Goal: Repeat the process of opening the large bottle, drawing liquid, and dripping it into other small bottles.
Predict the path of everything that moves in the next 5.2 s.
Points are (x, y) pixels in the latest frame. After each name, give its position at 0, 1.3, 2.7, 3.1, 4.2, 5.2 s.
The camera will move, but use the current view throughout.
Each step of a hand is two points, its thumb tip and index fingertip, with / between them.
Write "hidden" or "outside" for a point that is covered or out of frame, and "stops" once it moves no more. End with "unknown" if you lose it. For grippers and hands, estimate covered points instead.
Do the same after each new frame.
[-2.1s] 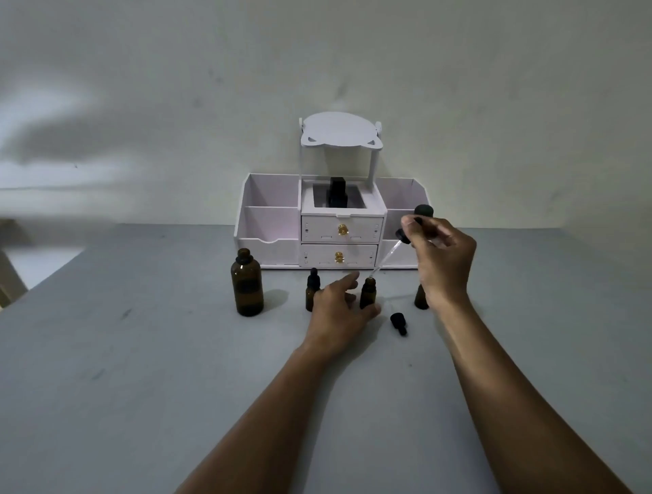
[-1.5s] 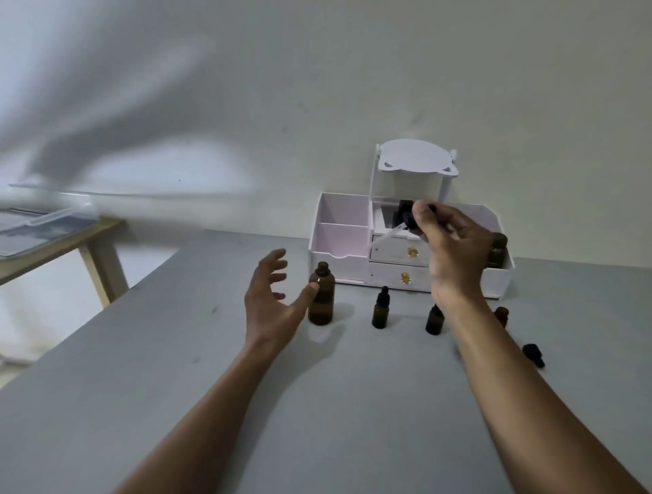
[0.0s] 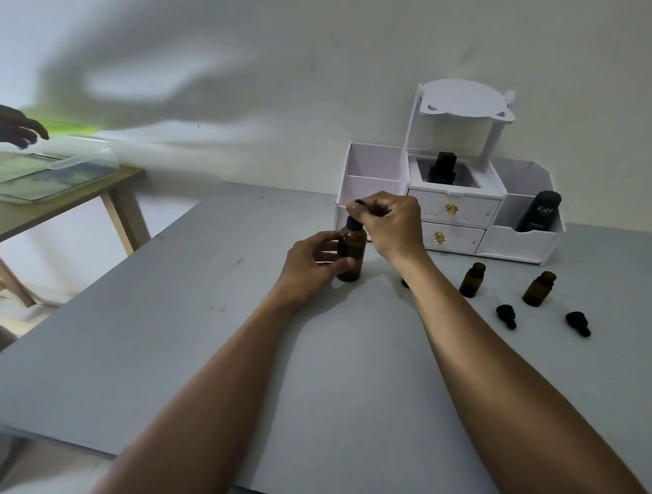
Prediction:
large black-capped glass dropper: (354, 220) (491, 140) (514, 219) (513, 221) (419, 168) (355, 217)
left hand: (351, 261)/(342, 232) (420, 261)/(409, 246) (476, 286)/(474, 265) (474, 286)/(472, 265) (333, 252)/(315, 227) (353, 257)/(345, 232)
right hand: (350, 202)/(351, 207) (499, 111)/(496, 118) (517, 199)/(518, 198) (517, 200)/(517, 205) (428, 154)/(431, 148) (350, 209)/(350, 203)

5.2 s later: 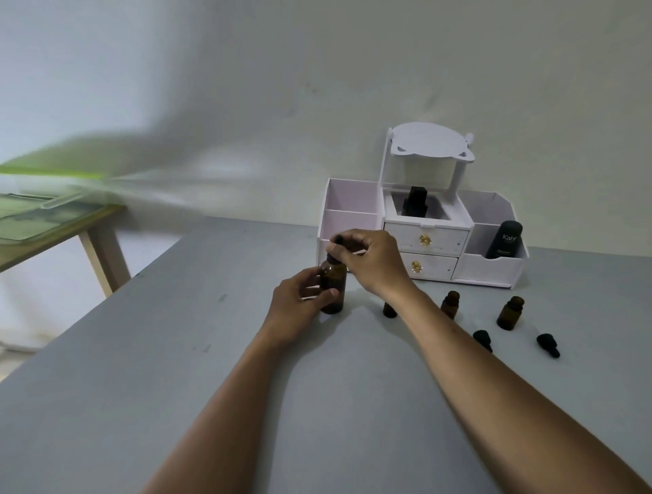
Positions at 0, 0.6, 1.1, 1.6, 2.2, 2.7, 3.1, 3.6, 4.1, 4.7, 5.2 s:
small black dropper cap: (483, 339) (483, 339) (498, 326) (496, 285) (455, 290) stops
left hand: (335, 290)/(326, 265) (376, 307)/(372, 290) (461, 327)/(431, 290) (453, 314)/(444, 292) (449, 313)/(449, 296) (452, 315)/(450, 296) (450, 313)/(449, 294) (451, 313)/(445, 294) (452, 314)/(449, 294) (449, 312)/(447, 294) (414, 302)/(410, 277)
right hand: (330, 245)/(330, 239) (480, 330)/(486, 312) (481, 325)/(494, 310) (478, 284)/(488, 279) (447, 294)/(451, 270) (454, 291)/(454, 272) (452, 289)/(458, 277) (458, 290)/(461, 273) (453, 289)/(460, 284) (457, 287)/(458, 280) (467, 272)/(471, 259)

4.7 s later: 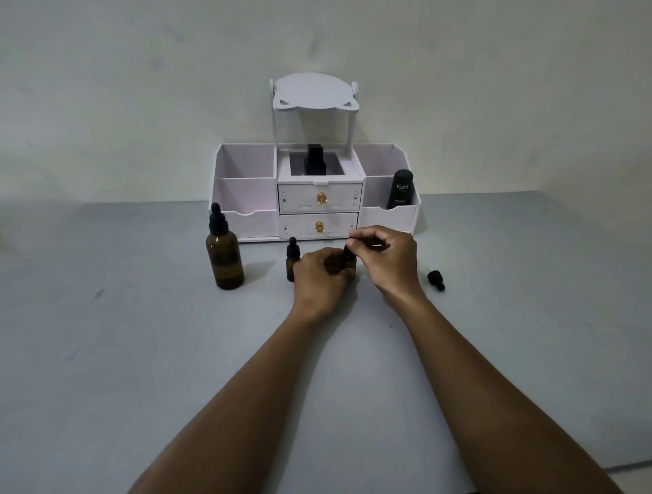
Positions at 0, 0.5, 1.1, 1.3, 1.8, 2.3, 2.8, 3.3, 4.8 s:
large black-capped glass dropper: (217, 220) (217, 220) (217, 220) (217, 225) (219, 224) (214, 207) (284, 83) (446, 175) (429, 209)
left hand: (348, 267)/(346, 249) (305, 262)/(297, 238) (231, 258)/(204, 230) (231, 263)/(217, 237) (230, 263)/(216, 236) (230, 264)/(220, 238) (216, 251)/(186, 228) (399, 298)/(390, 266) (405, 263)/(402, 248)
right hand: (351, 241)/(351, 234) (352, 224)/(354, 210) (214, 213)/(224, 198) (212, 210)/(217, 210) (208, 210)/(217, 216) (202, 194)/(210, 197) (288, 57)/(290, 55) (451, 158)/(450, 159) (431, 192)/(432, 197)

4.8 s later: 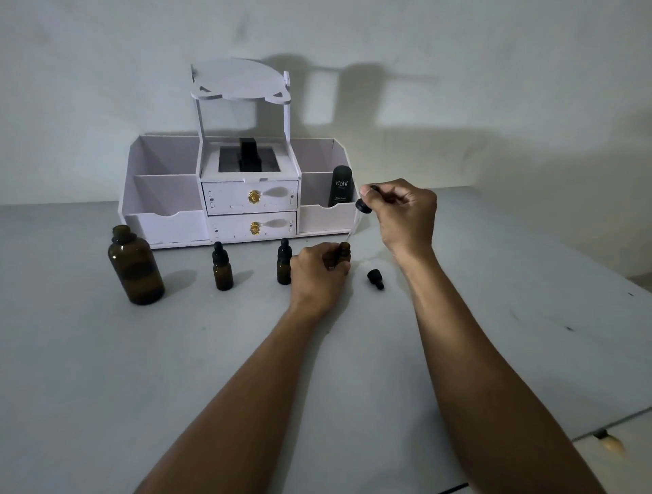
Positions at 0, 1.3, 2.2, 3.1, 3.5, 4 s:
large black-capped glass dropper: (364, 207) (221, 167) (104, 179) (117, 228) (86, 123) (295, 116)
left hand: (344, 263)/(341, 248) (123, 249)/(67, 216) (137, 285)/(130, 255) (137, 283)/(130, 256) (130, 275)/(104, 235) (245, 274)/(244, 254)
right hand: (365, 189)/(366, 194) (232, 153)/(235, 148) (97, 155)/(106, 164) (108, 205)/(115, 210) (78, 89)/(84, 106) (298, 84)/(298, 90)

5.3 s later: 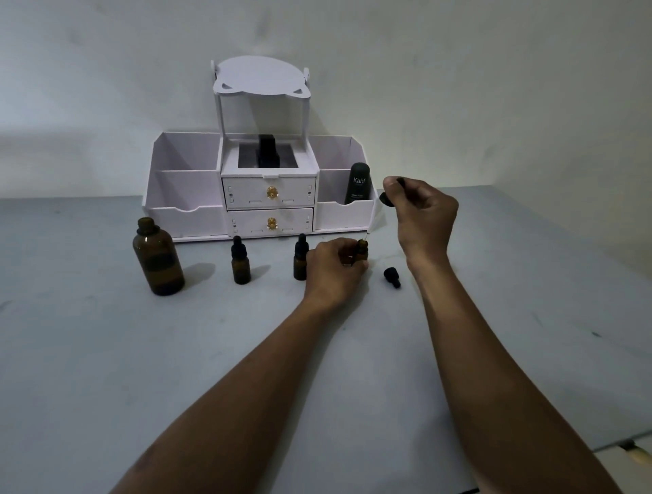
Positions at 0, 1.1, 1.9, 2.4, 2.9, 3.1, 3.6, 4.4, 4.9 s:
large black-capped glass dropper: (387, 200) (395, 187) (186, 157) (147, 166) (144, 222) (145, 223) (146, 223) (186, 63) (417, 172)
left hand: (367, 261)/(354, 240) (359, 275)/(340, 236) (153, 260)/(127, 227) (156, 269)/(148, 241) (157, 267)/(146, 239) (156, 265)/(145, 238) (155, 266)/(146, 239) (132, 243)/(114, 231) (350, 293)/(342, 264)
right hand: (391, 181)/(390, 183) (401, 167)/(402, 167) (188, 140)/(184, 131) (142, 149)/(139, 143) (132, 208)/(134, 204) (133, 209)/(136, 204) (133, 205)/(140, 204) (172, 20)/(180, 32) (421, 149)/(424, 149)

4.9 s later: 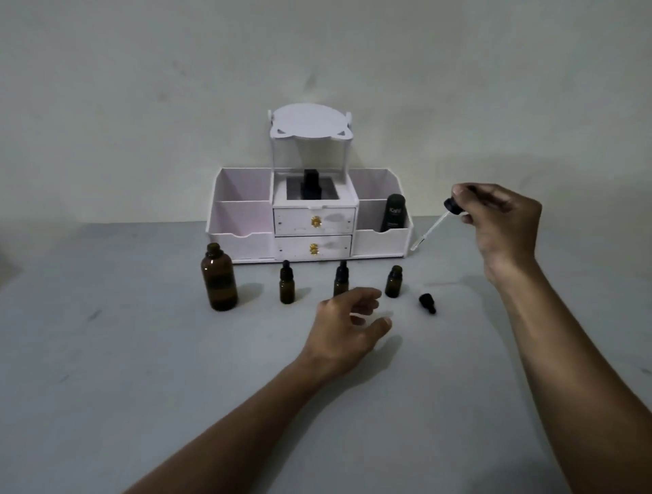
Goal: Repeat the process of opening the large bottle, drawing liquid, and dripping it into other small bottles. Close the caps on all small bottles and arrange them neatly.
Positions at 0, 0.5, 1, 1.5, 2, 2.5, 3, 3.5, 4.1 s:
large black-capped glass dropper: (452, 207) (446, 225) (422, 230) (422, 233) (434, 219) (302, 181) (239, 196) (206, 225) (213, 241)
left hand: (389, 316)/(381, 289) (406, 286)/(380, 264) (397, 284)/(390, 269) (395, 285)/(390, 269) (390, 307)/(372, 267) (184, 276)/(150, 249) (223, 291)/(207, 256) (219, 290)/(212, 259) (236, 284)/(223, 262)
right hand: (456, 187)/(459, 187) (451, 211)/(454, 209) (425, 215)/(424, 217) (424, 216)/(426, 222) (440, 203)/(441, 202) (310, 171)/(320, 163) (240, 182)/(247, 175) (198, 217)/(203, 208) (394, 246)/(402, 225)

